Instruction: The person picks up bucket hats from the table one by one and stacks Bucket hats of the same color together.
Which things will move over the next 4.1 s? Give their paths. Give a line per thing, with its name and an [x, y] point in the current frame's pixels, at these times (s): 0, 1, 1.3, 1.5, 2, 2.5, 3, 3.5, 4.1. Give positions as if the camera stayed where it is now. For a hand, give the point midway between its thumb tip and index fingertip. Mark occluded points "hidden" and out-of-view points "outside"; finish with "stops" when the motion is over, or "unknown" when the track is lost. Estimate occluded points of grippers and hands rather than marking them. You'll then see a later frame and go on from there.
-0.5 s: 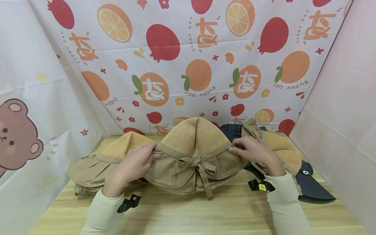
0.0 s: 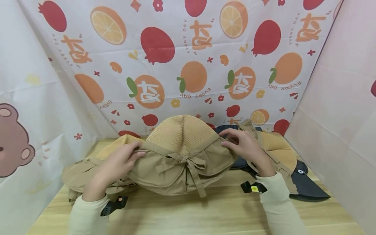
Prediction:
khaki bucket hat with straw crown and bow: [183, 155] [119, 147] [115, 149] [114, 152] [114, 158] [116, 159] [120, 160] [123, 162] [123, 163]
left hand: [135, 153] [74, 134] [66, 135] [65, 138] [66, 150] [69, 157] [102, 147] [111, 149] [109, 151]
right hand: [210, 141] [151, 127] [147, 132] [147, 135] [146, 144] [145, 144] [120, 156] [124, 156] [124, 157]

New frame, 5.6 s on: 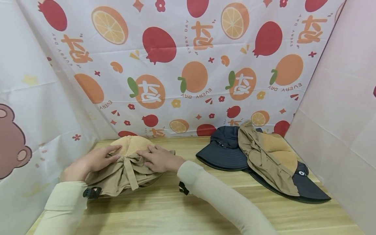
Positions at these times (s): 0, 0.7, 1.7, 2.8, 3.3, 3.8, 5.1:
khaki bucket hat with straw crown and bow: [125, 165] [120, 146] stops
khaki bucket hat with straw crown and bow: [269, 156] [269, 156] [269, 156] [270, 155] [268, 153] [267, 151] [255, 150]
left hand: [110, 152] [136, 142] [171, 155] [170, 160] [169, 160] [168, 160] [166, 162]
right hand: [129, 158] [173, 143] [261, 141] [286, 167] [285, 167] [283, 162] [275, 157]

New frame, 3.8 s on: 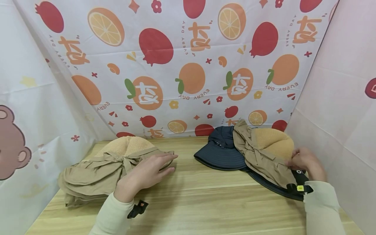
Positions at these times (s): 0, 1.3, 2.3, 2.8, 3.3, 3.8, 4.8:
khaki bucket hat with straw crown and bow: [264, 152] [252, 152] [228, 163] [212, 174] [209, 175] [206, 172] [192, 159]
left hand: [166, 163] [164, 165] [163, 160] [168, 168] [164, 175] [163, 168] [149, 163]
right hand: [280, 162] [272, 159] [252, 163] [240, 168] [234, 170] [223, 170] [215, 155]

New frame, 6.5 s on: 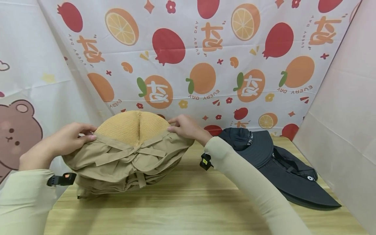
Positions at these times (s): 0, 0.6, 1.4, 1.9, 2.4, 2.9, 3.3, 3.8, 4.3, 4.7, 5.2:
khaki bucket hat with straw crown and bow: [132, 148] [125, 151] [127, 154] [128, 155] [131, 156] [134, 157] stops
left hand: [86, 136] [80, 143] [83, 150] [85, 154] [98, 142] [124, 147] [121, 148] [121, 148] [120, 143] [141, 139] [177, 144]
right hand: [156, 126] [148, 135] [149, 142] [152, 142] [146, 144] [131, 156] [131, 155] [131, 155] [142, 151] [176, 148] [224, 150]

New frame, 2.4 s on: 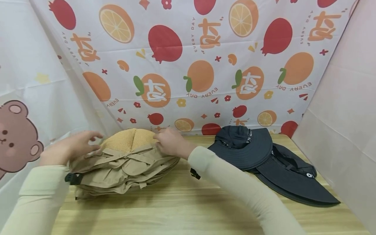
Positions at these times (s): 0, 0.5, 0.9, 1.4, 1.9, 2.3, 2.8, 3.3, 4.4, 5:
dark blue-gray bucket hat with lettered band: [241, 147] [241, 147] [241, 147] [241, 147] [241, 147] [241, 147] [241, 147] [241, 147] [245, 147] [238, 165]
left hand: [94, 142] [121, 147] [119, 148] [119, 148] [118, 143] [138, 139] [175, 143] [199, 146] [197, 157] [185, 169]
right hand: [144, 144] [129, 156] [129, 155] [129, 155] [140, 151] [174, 147] [223, 149] [231, 160] [234, 157] [237, 156]

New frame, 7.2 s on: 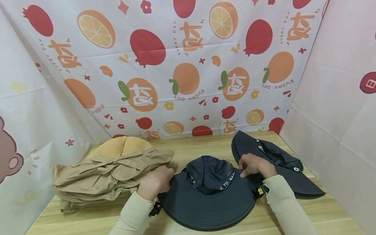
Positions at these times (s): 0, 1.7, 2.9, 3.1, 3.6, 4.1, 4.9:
black bucket hat with chin cord: [276, 163] [276, 163] [267, 161] [266, 158] [265, 143] [259, 130] [263, 103]
left hand: [158, 185] [168, 178] [169, 179] [168, 178] [168, 178] [167, 177] [166, 175]
right hand: [232, 176] [283, 167] [289, 161] [287, 155] [283, 143] [281, 133] [298, 120]

